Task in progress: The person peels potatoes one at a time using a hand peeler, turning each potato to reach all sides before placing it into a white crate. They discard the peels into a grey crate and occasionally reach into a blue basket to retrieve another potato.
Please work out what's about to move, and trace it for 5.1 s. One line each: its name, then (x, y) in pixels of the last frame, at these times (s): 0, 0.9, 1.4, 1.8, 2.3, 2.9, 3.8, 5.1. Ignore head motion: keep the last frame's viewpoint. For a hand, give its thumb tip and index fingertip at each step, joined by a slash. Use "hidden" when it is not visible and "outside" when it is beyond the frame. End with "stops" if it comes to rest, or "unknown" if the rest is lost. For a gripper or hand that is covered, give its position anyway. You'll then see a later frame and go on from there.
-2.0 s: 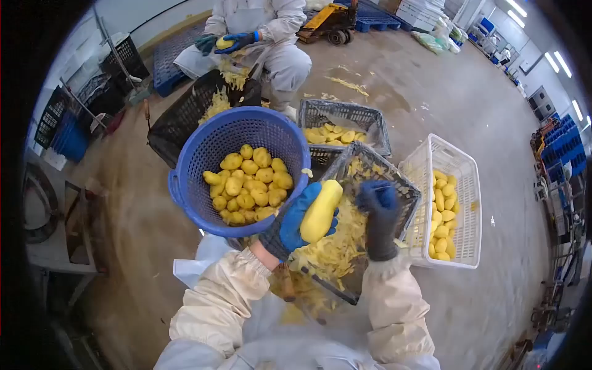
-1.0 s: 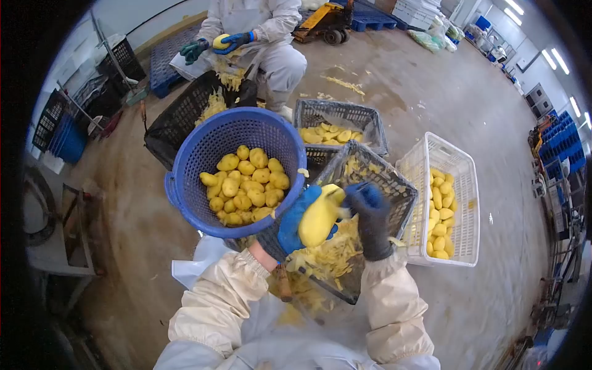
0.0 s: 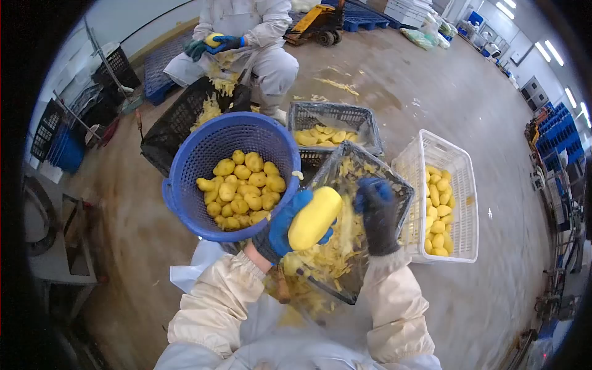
large long potato: (314, 218) (317, 219) (330, 210) (467, 220) hidden hidden hidden (427, 231)
hand peeler: (361, 190) (374, 187) (382, 194) (420, 198) (376, 198) (339, 187) (341, 192) (308, 219)
left hand: (304, 194)/(320, 182) (304, 190)/(334, 198) (315, 187)/(329, 186) (418, 197)/(423, 197) (303, 203)/(301, 201) (245, 207)/(248, 194) (296, 196)/(299, 186) (295, 183)/(314, 185)
right hand: (365, 184)/(361, 187) (375, 180)/(371, 182) (389, 188)/(380, 188) (416, 196)/(410, 195) (384, 190)/(378, 192) (350, 179)/(347, 185) (355, 183)/(347, 187) (308, 219)/(311, 211)

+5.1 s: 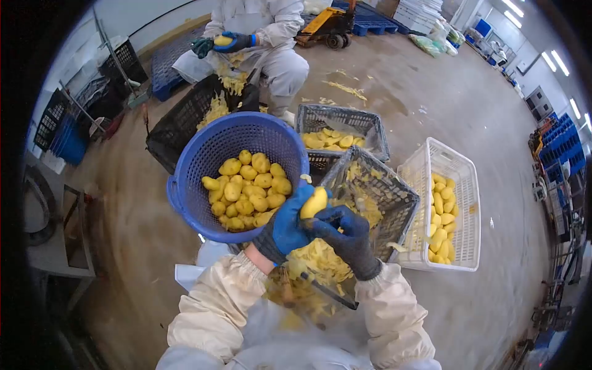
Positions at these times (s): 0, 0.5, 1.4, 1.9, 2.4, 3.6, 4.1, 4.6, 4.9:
small yellow potato: (314, 203) (323, 224) (316, 209) (321, 218) (324, 218) (315, 208) (319, 221) (319, 215) (321, 215)
hand peeler: (319, 225) (363, 191) (327, 213) (340, 205) (369, 190) (317, 220) (365, 190) (347, 198) (348, 201)
left hand: (306, 187)/(325, 190) (320, 202)/(341, 208) (310, 190)/(329, 197) (314, 198)/(330, 202) (318, 197)/(339, 203) (308, 188)/(326, 197) (317, 195)/(336, 211) (317, 194)/(332, 202) (323, 195)/(328, 193)
right hand: (319, 225)/(322, 217) (368, 188)/(366, 189) (336, 212)/(336, 208) (343, 203)/(344, 201) (376, 193)/(373, 192) (322, 222)/(323, 219) (370, 184)/(369, 185) (361, 193)/(357, 195) (359, 193)/(355, 197)

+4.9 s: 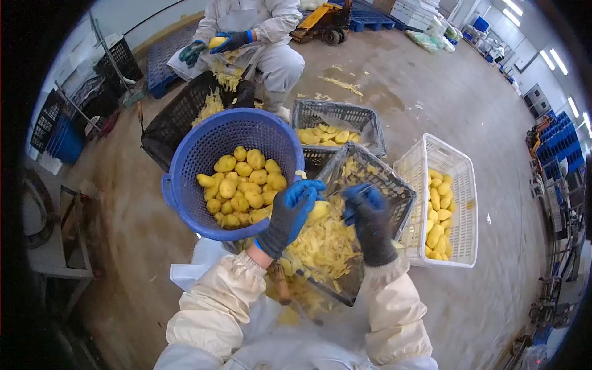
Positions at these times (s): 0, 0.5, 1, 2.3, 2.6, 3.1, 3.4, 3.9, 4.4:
small yellow potato: (315, 212) (309, 208) (316, 207) (314, 195) (314, 190) (314, 187) (315, 187) (310, 187) (296, 190)
hand peeler: (343, 197) (352, 190) (365, 185) (332, 194) (326, 192) (350, 190) (351, 188) (319, 194) (340, 187)
left hand: (317, 192)/(323, 189) (303, 180)/(322, 186) (312, 185)/(332, 192) (306, 182)/(313, 179) (300, 179)/(311, 177) (300, 176)/(309, 173) (304, 176)/(313, 173) (298, 176)/(314, 176) (288, 174)/(306, 175)
right hand: (354, 189)/(350, 193) (363, 186)/(357, 189) (370, 182)/(365, 183) (346, 191)/(341, 192) (334, 192)/(333, 191) (359, 182)/(357, 181) (359, 182)/(357, 183) (330, 196)/(330, 191) (340, 188)/(345, 181)

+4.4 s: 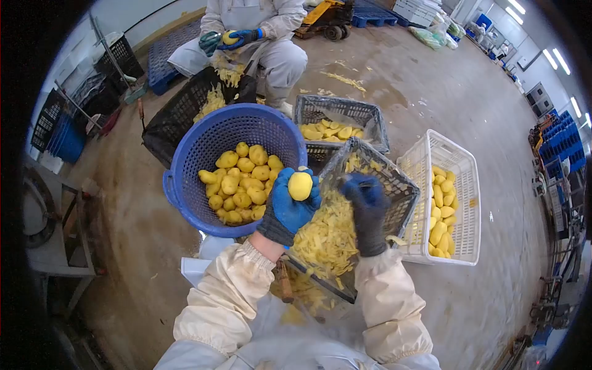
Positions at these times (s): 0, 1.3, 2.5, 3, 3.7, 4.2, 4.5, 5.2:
small yellow potato: (300, 186) (330, 188) hidden hidden hidden hidden hidden hidden
plump yellow potato: hidden hidden hidden hidden (311, 197) (312, 213) (322, 217) (325, 218)
hand peeler: (344, 183) (391, 190) (353, 181) (349, 181) (353, 187) (331, 199) (369, 181) (371, 182)
left hand: (291, 170)/(310, 171) (314, 177)/(333, 182) (252, 201)/(259, 189) (257, 198)/(256, 186) (304, 180)/(322, 183) (305, 190)/(327, 192) (308, 187)/(328, 193) (310, 191)/(321, 180)
right hand: (345, 184)/(350, 177) (400, 189)/(394, 189) (367, 175)/(362, 178) (360, 175)/(355, 179) (353, 191)/(352, 191) (348, 190)/(346, 193) (365, 180)/(365, 180) (364, 182)/(363, 182)

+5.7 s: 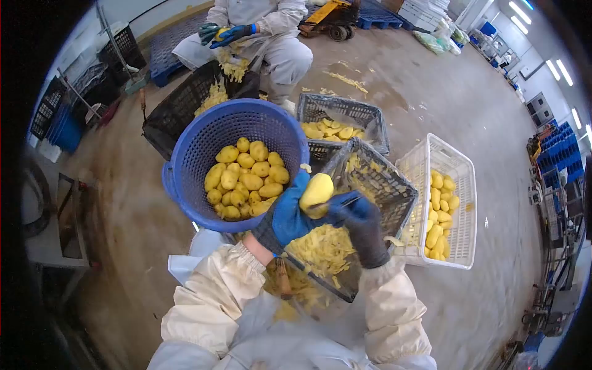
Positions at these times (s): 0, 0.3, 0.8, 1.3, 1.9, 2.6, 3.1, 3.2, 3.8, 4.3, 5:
plump yellow potato: (316, 195) (316, 199) (321, 211) (318, 199) (320, 213) (319, 202) (331, 209) (331, 209) (330, 209) (322, 201) (316, 200)
hand peeler: (326, 205) (347, 200) (367, 187) (350, 194) (368, 185) (376, 187) (366, 188) (377, 186) (349, 195) (375, 190) (364, 187)
left hand: (307, 179)/(323, 174) (310, 181)/(323, 178) (314, 189)/(323, 180) (311, 180)/(326, 178) (310, 180)/(334, 195) (313, 183)/(332, 185) (339, 229)/(342, 188) (338, 228)/(342, 188) (330, 222)/(341, 182) (320, 198)/(331, 185) (306, 181)/(331, 190)
right hand: (342, 201)/(340, 199) (351, 195)/(348, 195) (368, 183)/(365, 183) (352, 194)/(351, 193) (368, 181)/(365, 184) (386, 178)/(382, 179) (371, 185)/(367, 189) (378, 183)/(373, 185) (367, 189)/(365, 195) (386, 182)/(380, 184) (370, 186)/(365, 187)

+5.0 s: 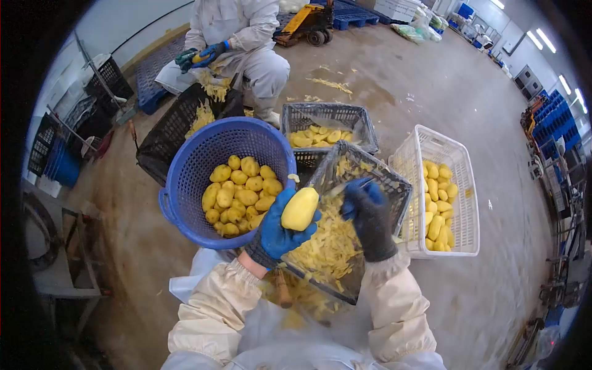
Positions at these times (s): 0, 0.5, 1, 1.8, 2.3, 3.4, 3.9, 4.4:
plump yellow potato: (300, 209) (303, 207) (318, 202) (317, 214) (315, 212) (314, 206) (311, 204) (316, 207)
hand peeler: (344, 191) (361, 181) (341, 192) (360, 185) (355, 187) (332, 197) (324, 198) (334, 195)
left hand: (287, 192)/(313, 197) (289, 189)/(310, 191) (310, 207)/(320, 188) (323, 229)/(324, 198) (316, 219)/(320, 191) (315, 215)/(316, 187) (319, 222)/(317, 196) (299, 196)/(320, 191)
right hand: (350, 188)/(346, 190) (370, 178)/(365, 181) (361, 183)/(350, 185) (364, 179)/(361, 182) (358, 178)/(356, 183) (346, 187)/(344, 193) (343, 190)/(341, 192) (352, 185)/(346, 190)

